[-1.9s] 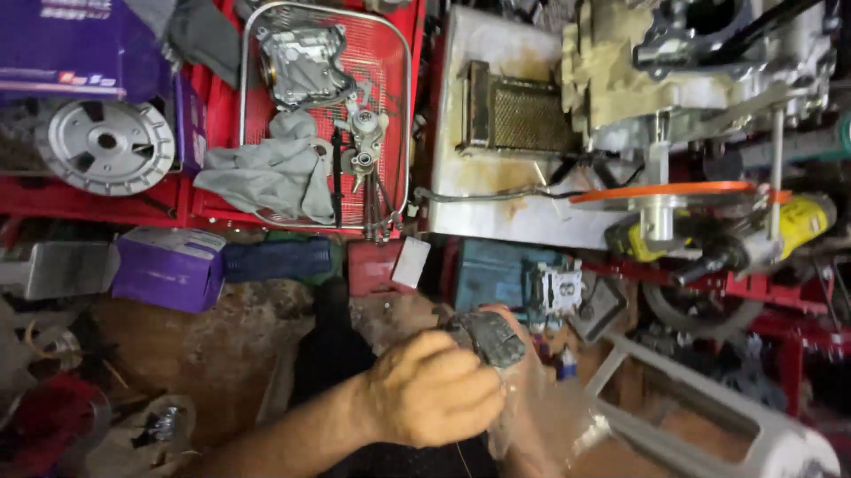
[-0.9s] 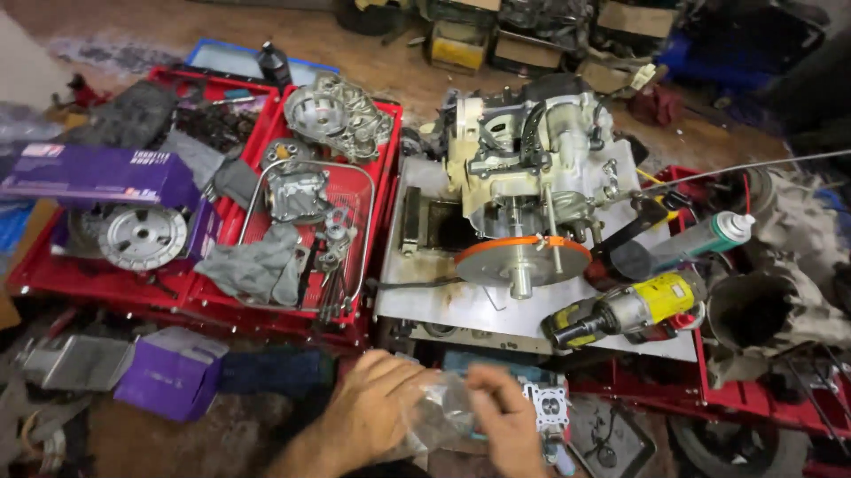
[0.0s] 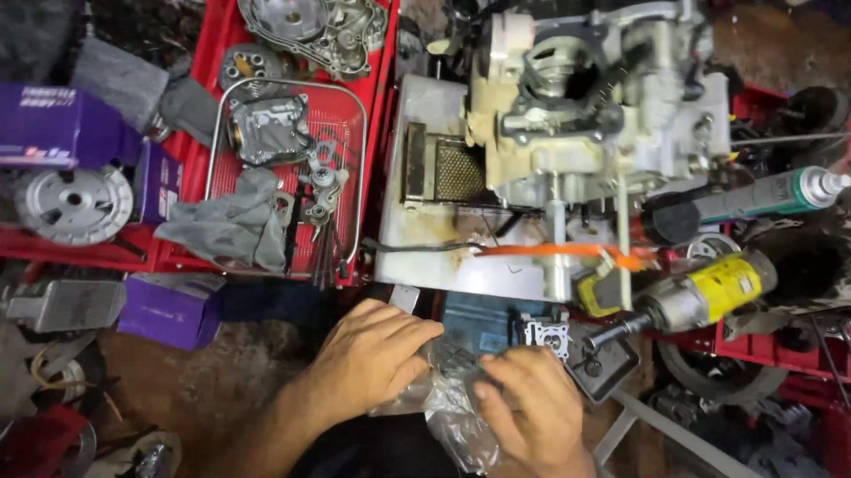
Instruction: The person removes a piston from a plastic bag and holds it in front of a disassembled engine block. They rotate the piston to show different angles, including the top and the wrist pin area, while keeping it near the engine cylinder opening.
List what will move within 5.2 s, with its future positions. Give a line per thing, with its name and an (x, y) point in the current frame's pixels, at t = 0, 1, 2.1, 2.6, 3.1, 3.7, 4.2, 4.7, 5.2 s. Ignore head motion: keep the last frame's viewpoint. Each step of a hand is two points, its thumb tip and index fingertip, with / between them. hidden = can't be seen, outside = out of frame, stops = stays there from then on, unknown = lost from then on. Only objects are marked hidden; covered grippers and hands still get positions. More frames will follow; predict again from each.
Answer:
clear plastic bag with dark parts: (452, 398) (394, 249) outside (434, 4) outside outside outside outside outside
silver piston: (512, 37) (512, 37) (530, 7) (519, 34) (516, 28) (518, 54) (516, 37) (514, 31) (519, 60)
left hand: (426, 361)/(437, 332) (400, 204)/(413, 196) outside outside/(507, 23) outside/(510, 10) outside/(500, 3) outside outside outside/(485, 11)
right hand: (479, 392)/(488, 373) (477, 255)/(479, 252) outside outside (545, 6)/(548, 3) (552, 50)/(551, 62) (548, 47)/(546, 42) (553, 41)/(561, 41) (548, 63)/(546, 70)

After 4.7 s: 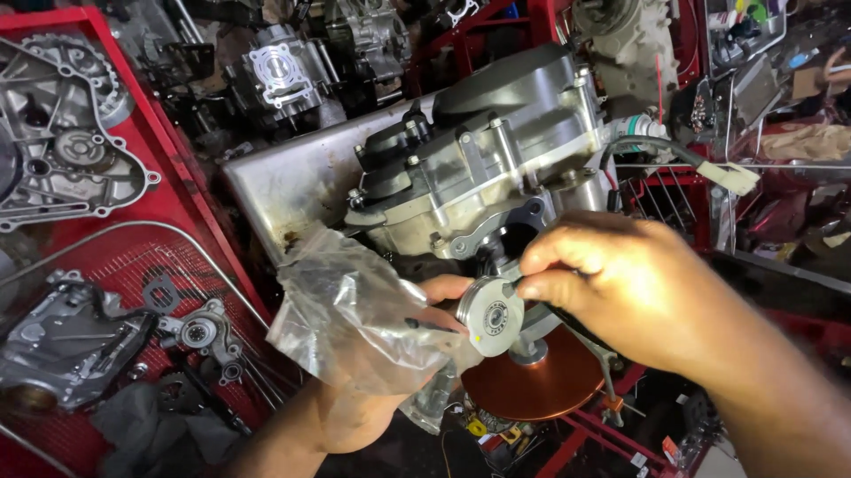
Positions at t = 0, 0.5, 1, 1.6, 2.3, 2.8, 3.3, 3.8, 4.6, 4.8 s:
left hand: (366, 388)/(455, 322) (413, 357)/(465, 337) (407, 376)/(464, 332) (440, 372)/(471, 342) (431, 369)/(458, 330) (429, 362)/(459, 328) (427, 367)/(454, 328) (409, 372)/(460, 324) (417, 356)/(451, 318) (419, 354)/(451, 304)
right hand: (525, 288)/(528, 273) (515, 288)/(509, 284) (511, 284)/(505, 280) (520, 297)/(515, 285) (507, 289)/(504, 281) (511, 284)/(504, 277) (509, 286)/(497, 269) (508, 287)/(498, 269) (515, 295)/(507, 287) (515, 296)/(506, 290)

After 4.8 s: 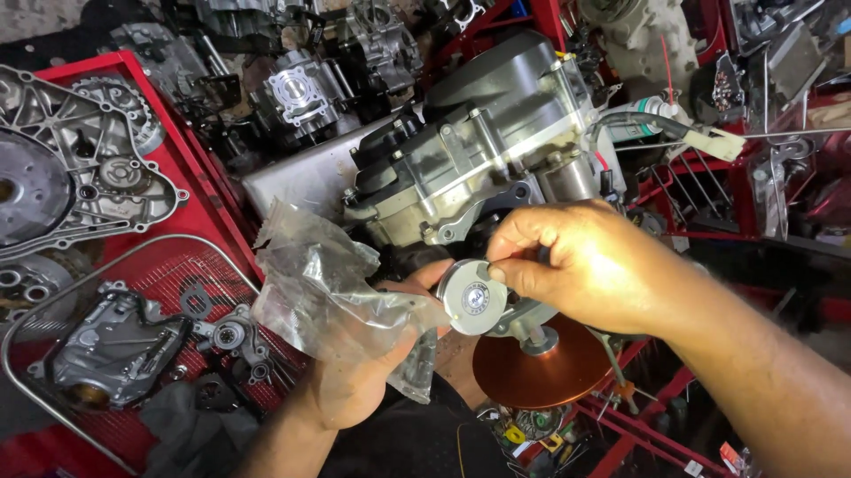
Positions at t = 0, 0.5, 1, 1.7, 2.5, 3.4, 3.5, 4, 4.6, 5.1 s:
clear plastic bag with dark parts: (340, 295) (341, 292) (345, 290) (348, 286) (349, 279) (342, 280) stops
left hand: (402, 332)/(436, 286) (411, 333)/(440, 281) (411, 328)/(443, 271) (420, 328)/(437, 272) (416, 319)/(433, 285) (413, 318)/(434, 292) (412, 318)/(432, 293) (411, 317)/(433, 298) (409, 315)/(434, 295) (410, 314)/(435, 288)

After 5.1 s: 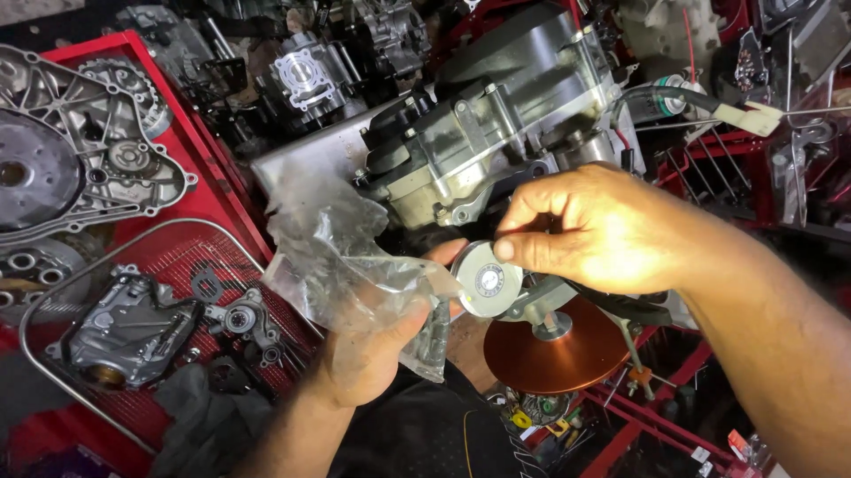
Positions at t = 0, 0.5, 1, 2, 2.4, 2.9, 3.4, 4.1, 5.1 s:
clear plastic bag with dark parts: (350, 266) (348, 262) (348, 261) (349, 263) (348, 262) (346, 263) (344, 261) (349, 263) (368, 312)
left hand: (425, 303)/(450, 276) (423, 302)/(452, 277) (424, 303)/(454, 270) (425, 302)/(454, 271) (426, 299)/(453, 268) (423, 299)/(454, 261) (423, 296)/(457, 262) (423, 297)/(456, 249) (452, 343)/(463, 264)
right hand: (505, 255)/(502, 254) (500, 254)/(505, 257) (496, 259)/(500, 262) (502, 253)/(501, 256) (506, 260)/(499, 252) (502, 261)/(496, 253) (519, 257)/(499, 246) (509, 253)/(500, 247) (465, 375)/(455, 303)

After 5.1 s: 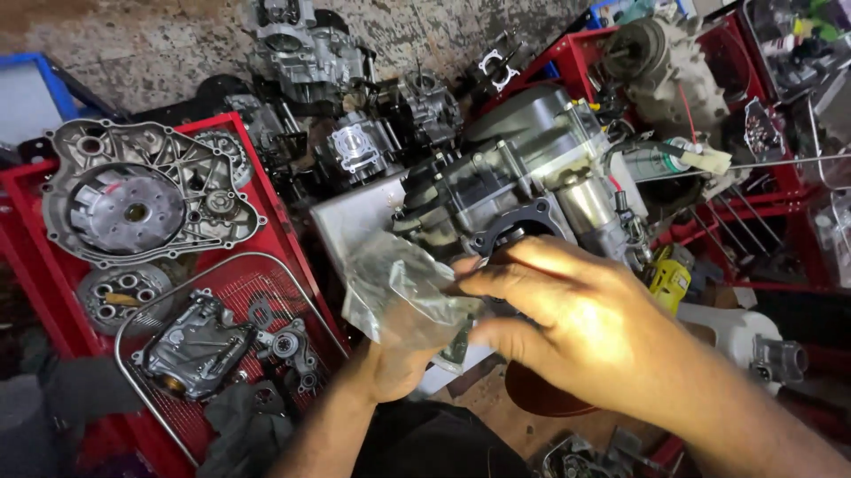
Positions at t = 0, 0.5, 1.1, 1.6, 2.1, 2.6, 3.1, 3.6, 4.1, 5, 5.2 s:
clear plastic bag with dark parts: (403, 295) (457, 344) (511, 404) (452, 345) (414, 334) (408, 339) (413, 318) (411, 318) (411, 324) (426, 353) (434, 354)
left hand: (466, 321)/(476, 262) (458, 327)/(479, 298) (464, 328)/(477, 290) (457, 319)/(476, 292) (442, 306)/(467, 287) (447, 304)/(466, 286) (445, 302)/(464, 284) (444, 306)/(466, 287) (455, 331)/(467, 291) (482, 361)/(481, 296) (482, 362)/(483, 296)
right hand: (473, 334)/(466, 280) (497, 367)/(478, 359) (474, 311)/(514, 334) (556, 282)/(557, 268) (524, 286)/(526, 275) (525, 281)/(526, 281) (535, 292)/(546, 287) (533, 289)/(546, 272) (536, 288)/(549, 273) (471, 343)/(476, 323) (473, 342)/(479, 329)

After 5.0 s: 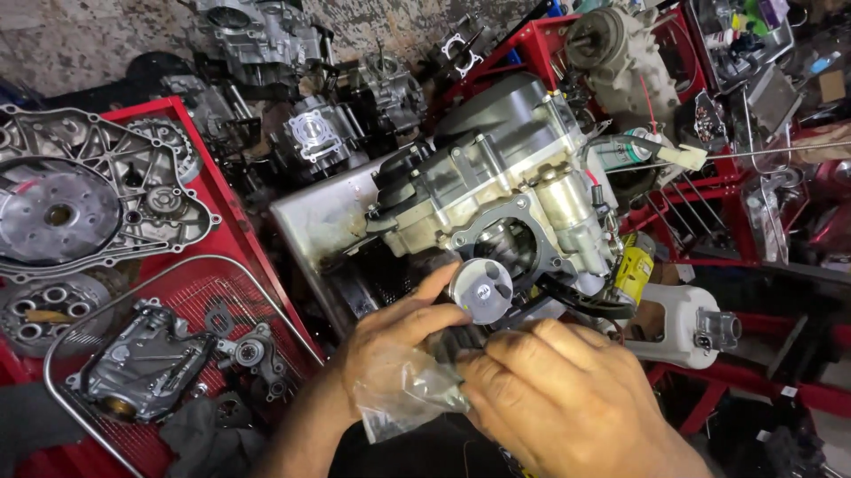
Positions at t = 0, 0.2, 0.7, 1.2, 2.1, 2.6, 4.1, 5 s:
clear plastic bag with dark parts: (410, 385) (419, 387) (414, 391) (413, 393) (409, 383) (413, 387) (412, 367) (404, 360)
left hand: (466, 383)/(463, 313) (468, 386)/(466, 314) (452, 370)/(459, 322) (438, 348)/(457, 320) (440, 343)/(456, 318) (439, 343)/(456, 319) (444, 332)/(456, 304) (441, 330)/(457, 306)
right hand: (463, 380)/(467, 357) (464, 379)/(469, 363) (545, 328)/(561, 305) (515, 299)/(517, 293) (526, 292)/(525, 285) (516, 291)/(515, 289) (520, 289)/(520, 280) (516, 282)/(520, 288)

